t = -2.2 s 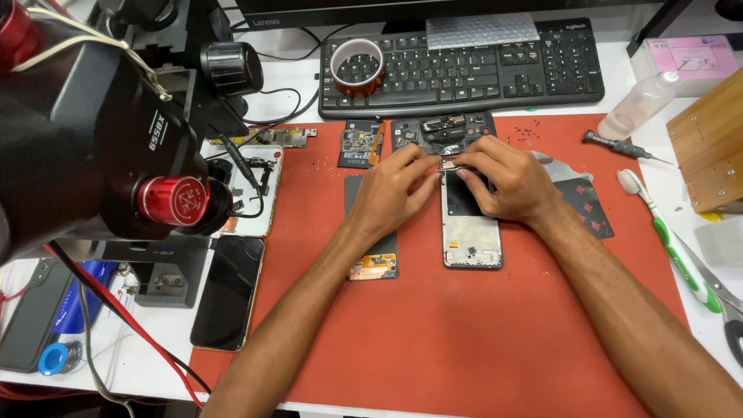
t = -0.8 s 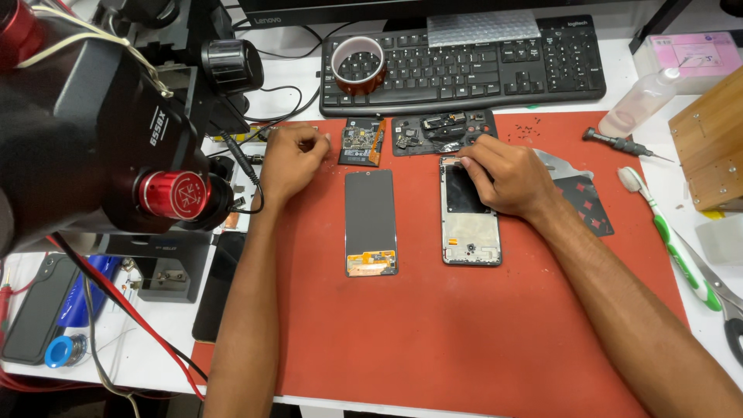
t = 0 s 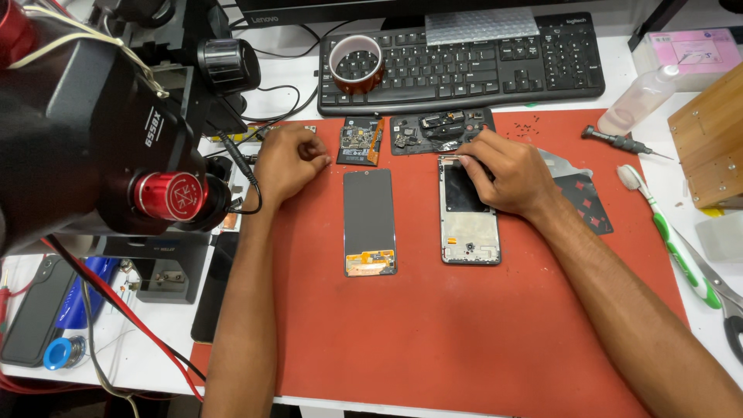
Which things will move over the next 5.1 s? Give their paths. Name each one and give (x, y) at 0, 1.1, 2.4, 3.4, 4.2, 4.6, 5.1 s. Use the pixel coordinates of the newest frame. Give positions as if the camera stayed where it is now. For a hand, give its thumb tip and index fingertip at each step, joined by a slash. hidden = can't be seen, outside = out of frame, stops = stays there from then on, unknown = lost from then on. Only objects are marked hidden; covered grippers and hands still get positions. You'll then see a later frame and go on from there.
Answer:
left hand: (329, 158)/(323, 154) (447, 207)/(439, 175) stops

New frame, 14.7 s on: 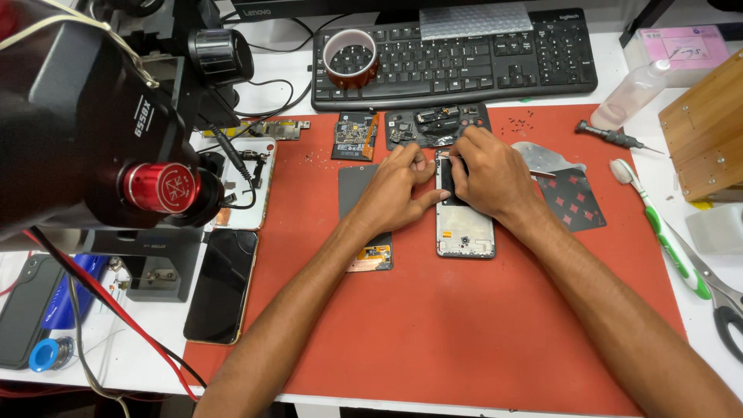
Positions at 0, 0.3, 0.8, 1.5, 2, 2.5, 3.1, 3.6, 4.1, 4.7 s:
thin metal craft knife: (457, 157) (458, 154) (463, 161) (457, 159) (466, 158) (469, 161) (460, 164) (475, 154) stops
left hand: (443, 196)/(436, 167) (443, 197)/(436, 168) (443, 197)/(438, 168) (443, 195)/(437, 167) (442, 195)/(437, 168) (441, 196)/(435, 166) (424, 165)/(431, 164) (360, 139)/(361, 137) (317, 147)/(319, 154) (317, 158)/(319, 154)

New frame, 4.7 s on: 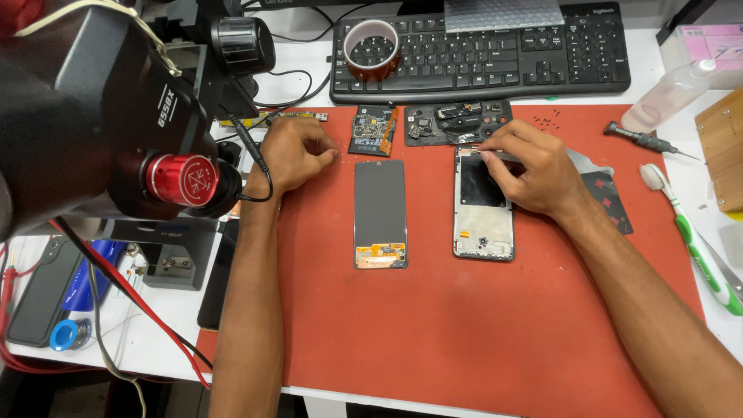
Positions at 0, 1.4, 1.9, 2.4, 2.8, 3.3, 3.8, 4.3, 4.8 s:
thin metal craft knife: (492, 151) (475, 153) stops
left hand: (332, 152)/(335, 149) (462, 212)/(453, 172) stops

